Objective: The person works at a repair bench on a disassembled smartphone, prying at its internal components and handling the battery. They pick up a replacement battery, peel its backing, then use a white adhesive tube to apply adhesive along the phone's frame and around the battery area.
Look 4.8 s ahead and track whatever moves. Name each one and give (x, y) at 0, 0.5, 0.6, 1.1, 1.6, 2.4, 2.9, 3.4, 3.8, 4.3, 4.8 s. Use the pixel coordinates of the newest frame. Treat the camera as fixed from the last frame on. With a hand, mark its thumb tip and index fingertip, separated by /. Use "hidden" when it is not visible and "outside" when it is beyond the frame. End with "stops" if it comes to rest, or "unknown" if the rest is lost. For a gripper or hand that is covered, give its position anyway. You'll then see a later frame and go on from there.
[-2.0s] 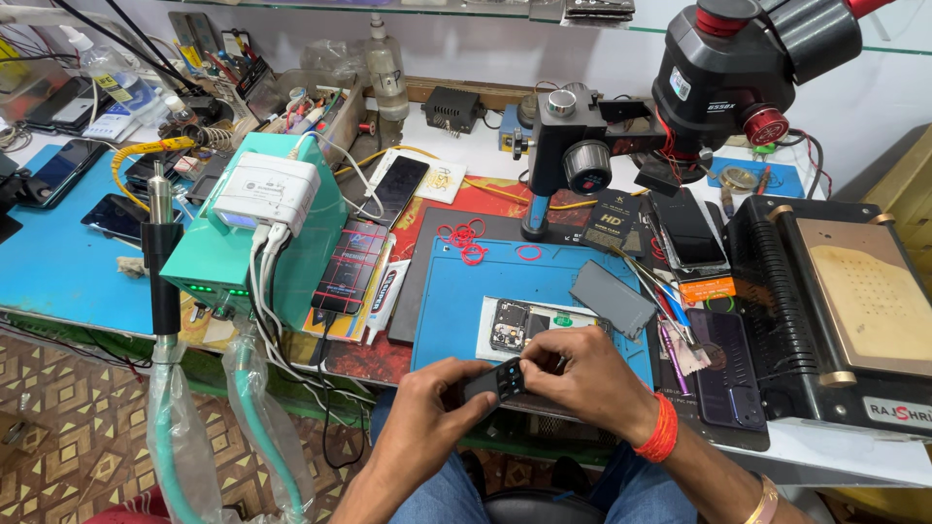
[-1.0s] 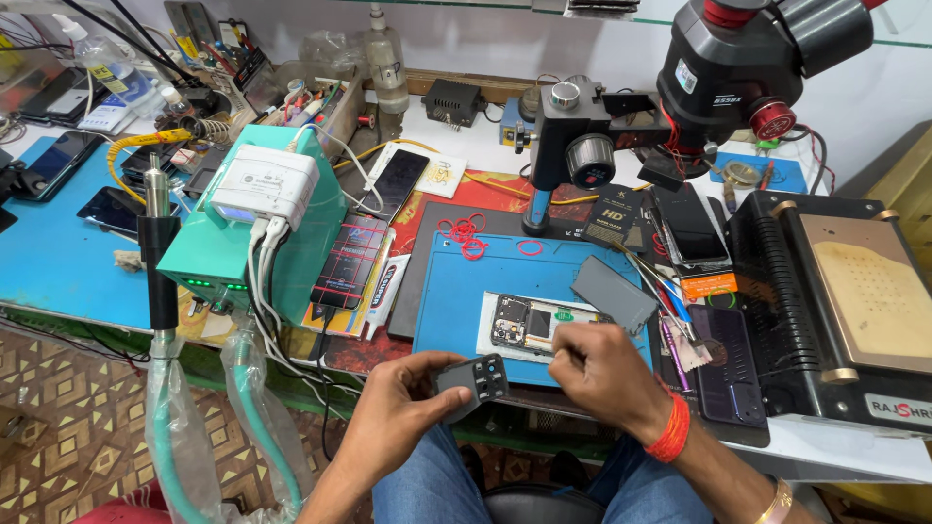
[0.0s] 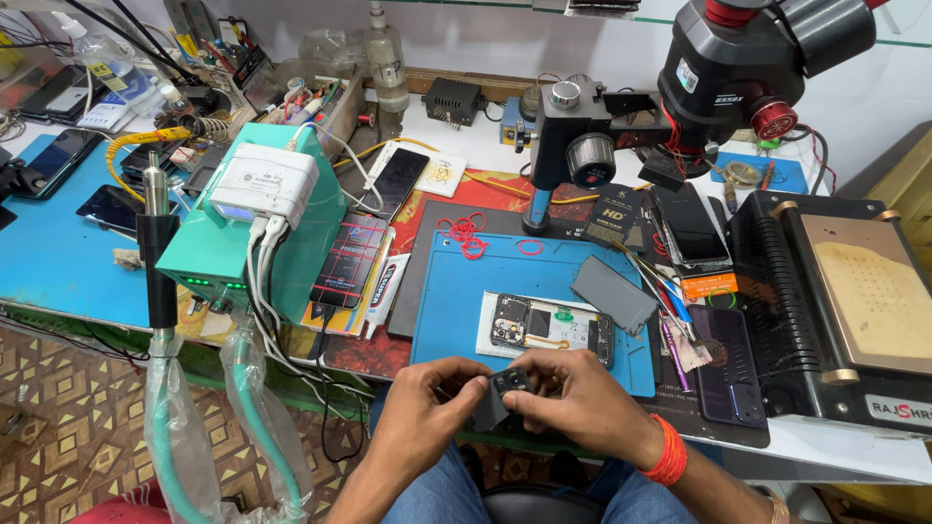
dark grey phone cover plate with camera holes: (498, 396) (498, 401) (498, 401) (502, 398) (498, 399) (511, 375) (506, 376) (516, 395) (516, 400) stops
left hand: (481, 381)/(487, 379) (480, 389)/(481, 391) (480, 390)/(483, 390) (486, 385)/(490, 386) (478, 384)/(469, 378) (488, 415)/(484, 385) (488, 396)/(495, 413) (489, 404)/(508, 424) (485, 410)/(496, 422) (483, 402)/(505, 423) (488, 412)/(507, 425)
right hand: (509, 400)/(506, 390) (506, 403)/(505, 393) (505, 403)/(504, 393) (512, 396)/(515, 388) (510, 403)/(512, 393) (530, 368)/(524, 363) (524, 371)/(518, 366) (552, 398)/(504, 364) (554, 404)/(502, 372) (549, 412)/(501, 373) (544, 420)/(493, 379)

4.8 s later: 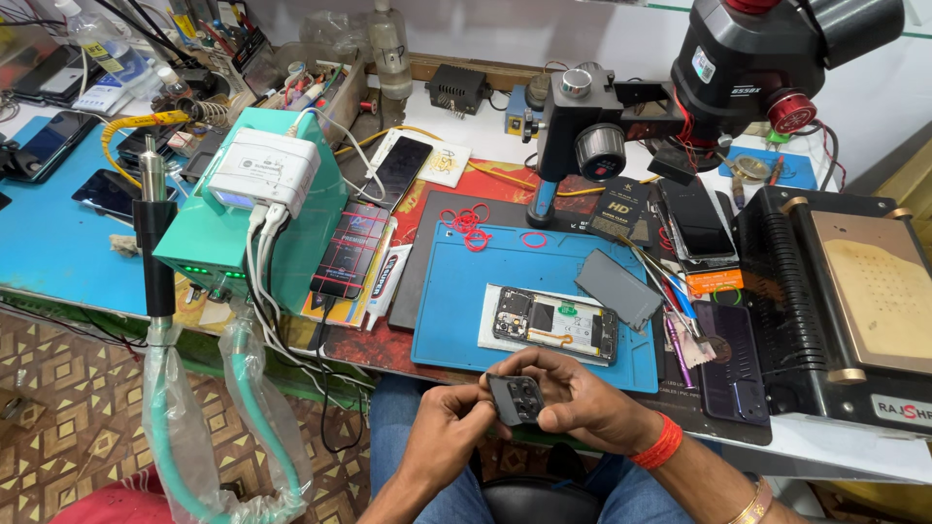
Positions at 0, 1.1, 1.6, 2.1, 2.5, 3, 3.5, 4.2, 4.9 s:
dark grey phone cover plate with camera holes: (514, 399) (590, 277) (515, 313) (515, 315) (481, 322) (443, 294) (431, 296) stops
white adhesive tube: (389, 278) (389, 278) (389, 278) (389, 278) (389, 278) (389, 278) (389, 278) (391, 280) (522, 337)
small white tube cap: (371, 322) (371, 322) (371, 322) (371, 322) (371, 322) (371, 322) hidden hidden (476, 376)
left hand: (488, 405)/(507, 418) (486, 404)/(485, 416) (488, 394)/(487, 407) (492, 397)/(483, 408) (484, 333)/(478, 319) (427, 287)/(427, 276) (413, 294)/(413, 277) (393, 311)/(376, 274) (488, 345)/(495, 325)
right hand: (546, 414)/(495, 372) (629, 276)/(586, 267) (519, 348)/(517, 305) (517, 348)/(513, 308) (510, 319)/(494, 334) (668, 271)/(681, 253) (695, 307)/(701, 295) (652, 306)/(656, 290) (553, 314)/(539, 291)

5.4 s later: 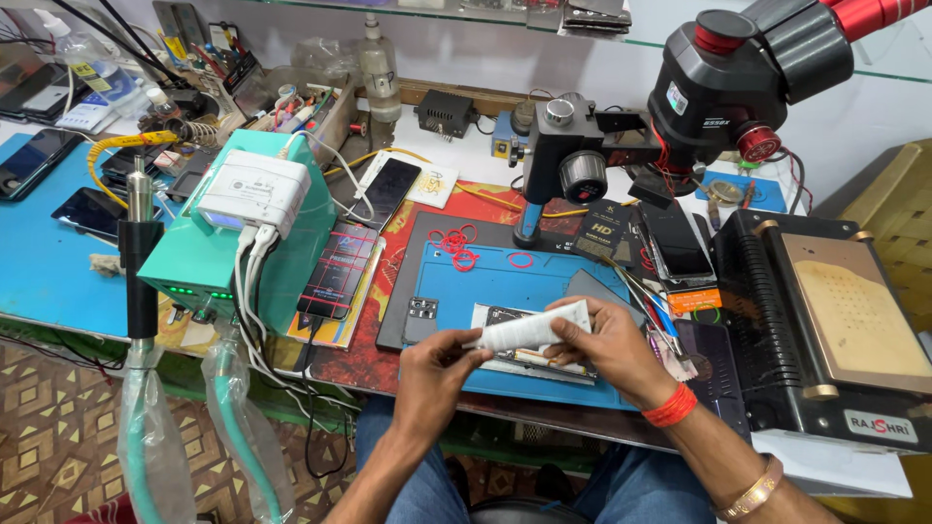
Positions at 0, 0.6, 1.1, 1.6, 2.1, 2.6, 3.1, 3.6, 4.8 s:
white adhesive tube: (534, 329) (542, 285) (547, 289) (548, 294) (543, 301) (537, 323) (531, 323) (531, 325) (541, 331)
small white tube cap: (472, 345) (476, 301) (480, 309) (481, 311) (480, 324) (435, 297) stops
left hand: (487, 351)/(483, 333) (487, 312)/(480, 304) (487, 314)/(487, 311) (486, 323)/(486, 322) (480, 323)/(478, 328) (436, 298)/(431, 306) stops
right hand: (559, 319)/(547, 312) (571, 274)/(562, 266) (577, 275)/(566, 268) (572, 288)/(564, 279) (569, 294)/(562, 284) (551, 324)/(553, 311) (544, 322)/(547, 308) (543, 325)/(547, 309) (551, 330)/(556, 313)

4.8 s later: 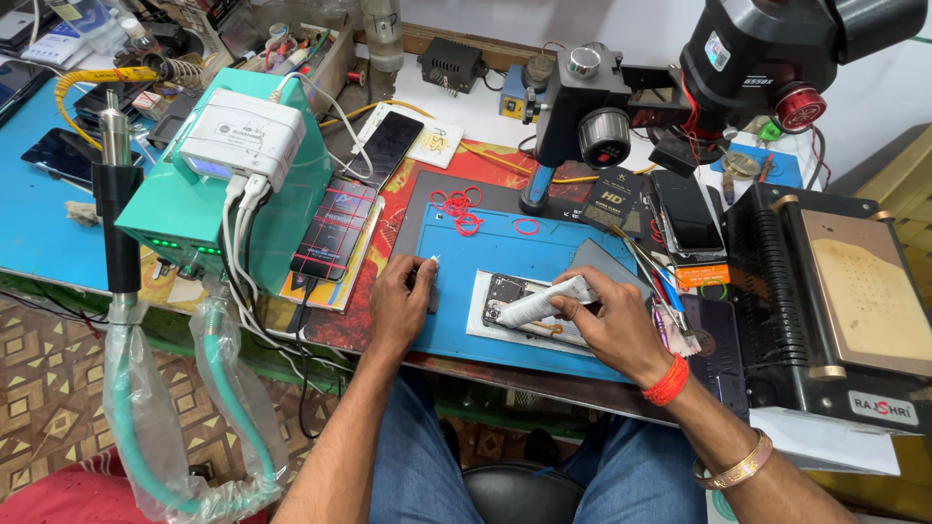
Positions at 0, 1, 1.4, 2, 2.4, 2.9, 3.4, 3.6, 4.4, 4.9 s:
white adhesive tube: (546, 301) (558, 305) (564, 308) (571, 311) (576, 312) (584, 314) (592, 317) (597, 318) (608, 321) (612, 322)
right hand: (553, 300)/(559, 283) (563, 304)/(571, 286) (572, 308)/(577, 291) (580, 308)/(585, 292) (586, 310)/(591, 294) (593, 312)/(598, 296) (602, 315)/(606, 299) (605, 315)/(611, 299) (618, 319)/(622, 304) (623, 321)/(626, 306)

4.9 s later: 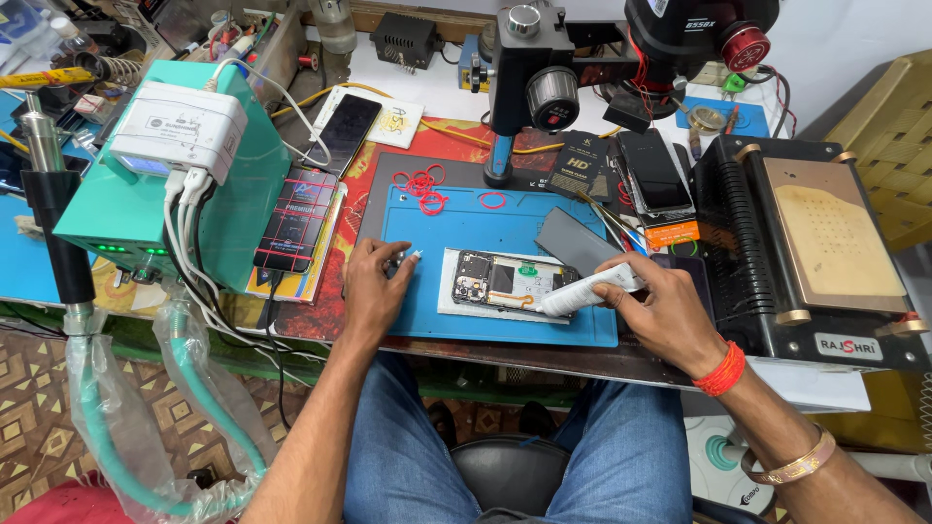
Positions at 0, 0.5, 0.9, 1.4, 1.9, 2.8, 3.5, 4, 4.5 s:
white adhesive tube: (588, 290) (595, 291) (600, 293) (604, 294) (616, 295) (625, 297) (632, 298) (632, 293) (634, 286)
left hand: (414, 257)/(406, 244) (543, 410)/(551, 384) (568, 375)/(572, 348) (570, 355)/(573, 332) (600, 415)/(599, 394) (414, 259)/(419, 245) stops
right hand: (599, 287)/(602, 272) (607, 291)/(608, 274) (611, 292)/(612, 273) (617, 294)/(620, 275) (629, 294)/(631, 275) (637, 296)/(636, 276) (646, 296)/(647, 275) (646, 291)/(650, 272) (646, 283)/(650, 264)

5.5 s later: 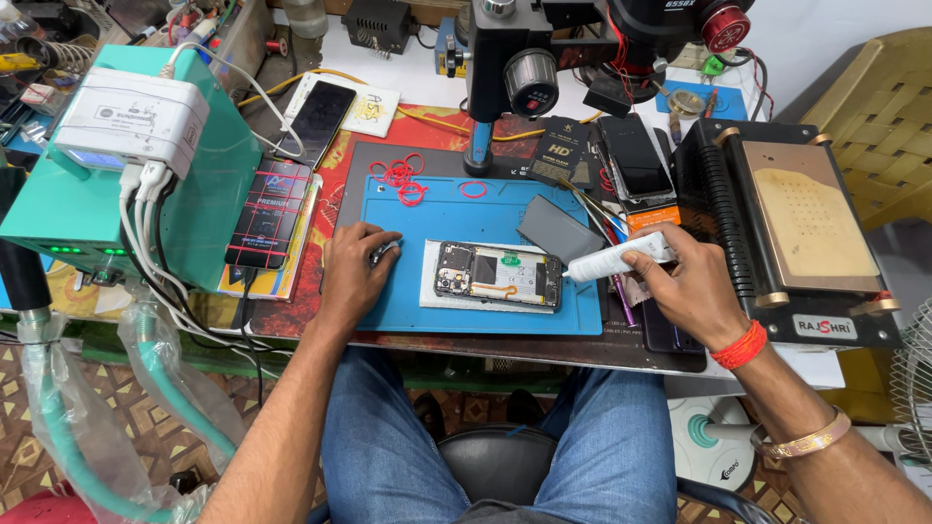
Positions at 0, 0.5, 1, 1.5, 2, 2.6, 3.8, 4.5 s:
white adhesive tube: (617, 258) (617, 252) (617, 246) (615, 241) (611, 238) (603, 237) (586, 231) (573, 228)
right hand: (628, 255)/(635, 238) (625, 248)/(633, 230) (627, 243)/(632, 225) (622, 238)/(630, 222) (619, 235)/(625, 220) (610, 233)/(616, 217) (593, 229)/(600, 212) (579, 225)/(584, 210)

